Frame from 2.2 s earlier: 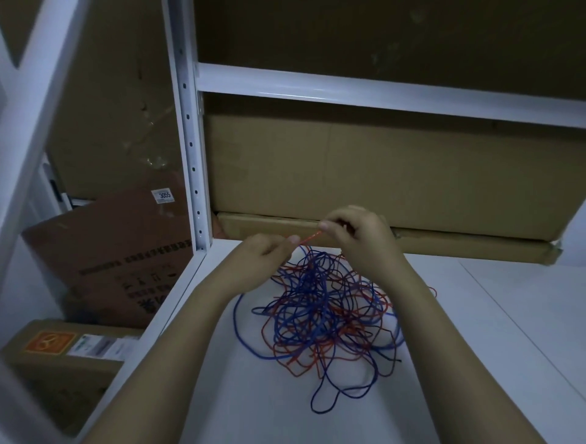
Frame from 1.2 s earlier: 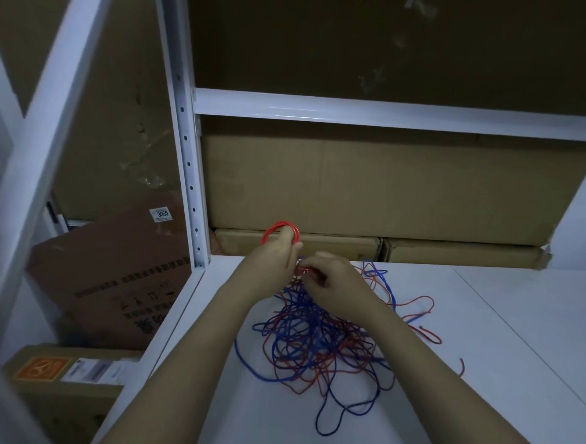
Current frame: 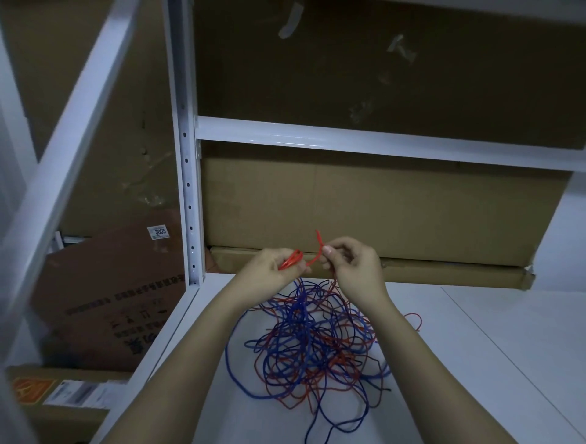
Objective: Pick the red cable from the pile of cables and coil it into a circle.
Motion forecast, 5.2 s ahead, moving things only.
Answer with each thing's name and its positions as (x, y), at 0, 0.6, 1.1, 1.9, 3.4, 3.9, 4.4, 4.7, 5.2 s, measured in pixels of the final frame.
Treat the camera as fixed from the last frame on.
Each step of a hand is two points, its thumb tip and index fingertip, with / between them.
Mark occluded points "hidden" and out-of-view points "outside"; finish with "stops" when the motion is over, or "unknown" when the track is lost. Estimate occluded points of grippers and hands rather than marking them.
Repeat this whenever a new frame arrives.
red cable: (293, 260) (263, 217) (270, 164) (262, 127) (299, 217) (277, 206) (269, 216) (292, 233) (266, 233)
left hand: (307, 261)/(311, 272) (278, 218)/(271, 235) (286, 166)/(279, 188) (271, 117)/(272, 146) (301, 200)/(301, 226) (266, 187)/(280, 204) (284, 221)/(284, 224) (309, 234)/(298, 247) (256, 200)/(265, 207)
right hand: (326, 247)/(321, 253) (337, 238)/(326, 253) (354, 152)/(343, 160) (344, 116)/(326, 113) (308, 218)/(311, 215) (299, 238)/(287, 238) (306, 243)/(296, 243) (357, 192)/(347, 205) (289, 258)/(295, 268)

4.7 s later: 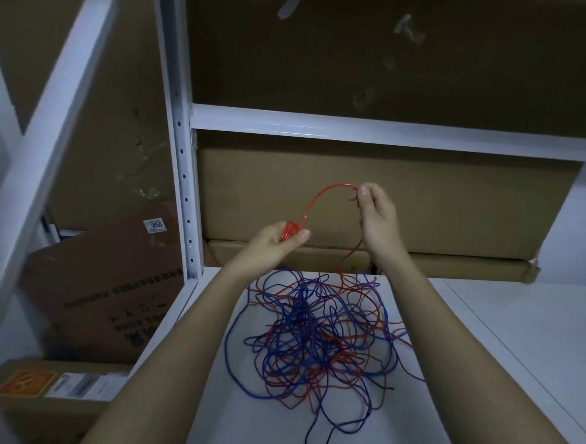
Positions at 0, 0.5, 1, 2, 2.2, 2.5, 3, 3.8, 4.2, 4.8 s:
red cable: (292, 229) (266, 228) (275, 219) (301, 144) (308, 113) (293, 151) (255, 177) (303, 261) (275, 255) (257, 227)
left hand: (310, 230)/(299, 244) (254, 194)/(264, 201) (295, 232)/(288, 235) (280, 156)/(287, 182) (290, 127)/(296, 157) (286, 125)/(288, 157) (258, 167)/(266, 170) (297, 256)/(291, 289) (257, 231)/(269, 251) (272, 226)/(274, 233)
right hand: (361, 186)/(351, 199) (290, 254)/(295, 264) (305, 265)/(297, 262) (343, 157)/(337, 170) (362, 100)/(350, 114) (362, 105)/(350, 124) (285, 234)/(287, 237) (300, 258)/(300, 268) (301, 275)/(291, 282) (277, 285)/(273, 286)

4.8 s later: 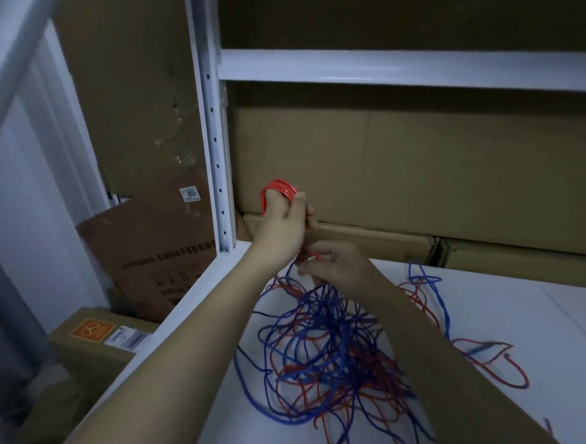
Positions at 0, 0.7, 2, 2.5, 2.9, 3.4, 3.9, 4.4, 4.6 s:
red cable: (279, 192) (321, 161) (281, 102) (280, 134) (298, 169) (300, 185) (308, 239) (320, 176) (308, 145)
left hand: (299, 192)/(301, 201) (337, 164)/(341, 177) (295, 87)/(283, 108) (297, 125)/(286, 144) (270, 116)/(269, 137) (332, 202)/(319, 206) (330, 256)/(307, 263) (340, 186)/(326, 201) (329, 152)/(319, 168)
right hand: (301, 266)/(295, 266) (342, 241)/(348, 257) (387, 113)/(377, 128) (361, 127)/(366, 144) (345, 214)/(351, 221) (317, 263)/(321, 272) (345, 255)/(329, 257) (350, 223)/(350, 218) (392, 186)/(383, 178)

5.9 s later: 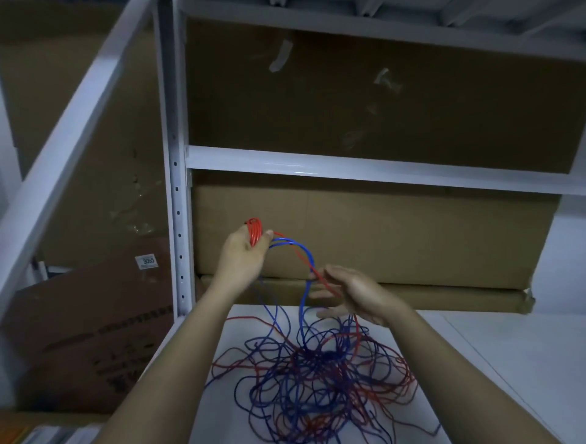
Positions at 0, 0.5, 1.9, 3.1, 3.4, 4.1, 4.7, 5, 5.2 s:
red cable: (255, 230) (256, 235) (265, 244) (270, 280) (268, 278) (272, 276) (276, 289) (226, 268) (266, 292)
left hand: (269, 227)/(263, 246) (272, 232)/(265, 251) (279, 240)/(278, 257) (290, 284)/(286, 298) (296, 288)/(282, 291) (286, 271)/(281, 292) (261, 256)/(272, 269) (247, 265)/(247, 267) (282, 290)/(277, 315)
right hand: (323, 268)/(310, 281) (300, 276)/(293, 272) (340, 192)/(336, 197) (294, 305)/(294, 305) (319, 319)/(342, 339) (324, 229)/(324, 225) (285, 323)/(282, 318) (290, 332)/(287, 337) (303, 296)/(302, 296)

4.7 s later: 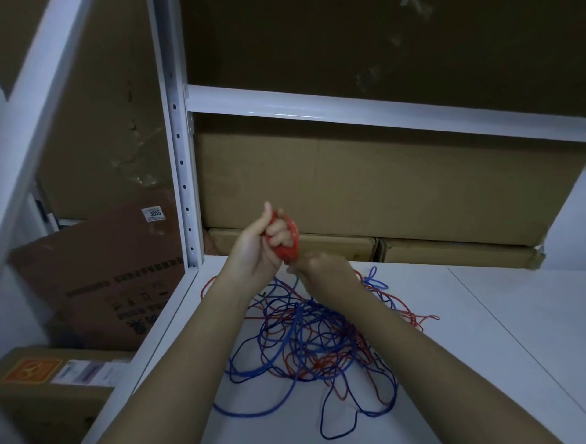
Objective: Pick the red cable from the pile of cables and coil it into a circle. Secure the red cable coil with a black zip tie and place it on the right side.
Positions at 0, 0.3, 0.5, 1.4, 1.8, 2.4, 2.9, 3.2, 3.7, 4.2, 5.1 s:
red cable: (286, 238) (234, 216) (276, 241) (258, 221) (303, 271) (339, 284) (471, 309) outside outside outside outside
left hand: (270, 204)/(283, 216) (256, 214)/(256, 216) (293, 238)/(287, 263) (276, 214)/(280, 233) (305, 235)/(307, 285) (338, 225)/(341, 272) (481, 284)/(458, 282) outside outside outside outside
right hand: (295, 272)/(292, 268) (300, 280)/(297, 284) (315, 245)/(313, 245) (295, 279)/(293, 283) (308, 259)/(310, 246) (352, 253)/(345, 269) (490, 273)/(477, 295) outside outside outside outside

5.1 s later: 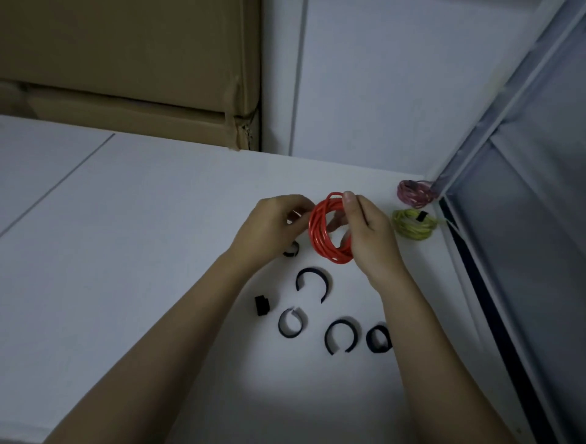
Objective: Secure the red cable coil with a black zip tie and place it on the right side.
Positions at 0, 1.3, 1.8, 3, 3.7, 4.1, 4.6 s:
red cable: (331, 229) (320, 256) (320, 264) (316, 269) (313, 264) (311, 265) (302, 263)
black strap tie: (295, 216) (291, 234) (297, 231) (301, 228) (307, 236) stops
left hand: (313, 214)/(317, 213) (304, 238)/(313, 235) (294, 223)/(313, 215) (298, 228)/(305, 212) (306, 221)/(323, 232) (306, 234)/(320, 240) (305, 236)/(319, 231)
right hand: (348, 194)/(333, 215) (333, 218)/(309, 224) (330, 225)/(306, 229) (329, 233)/(306, 238) (328, 232)/(313, 241) (332, 232)/(323, 220) (313, 242)/(314, 239)

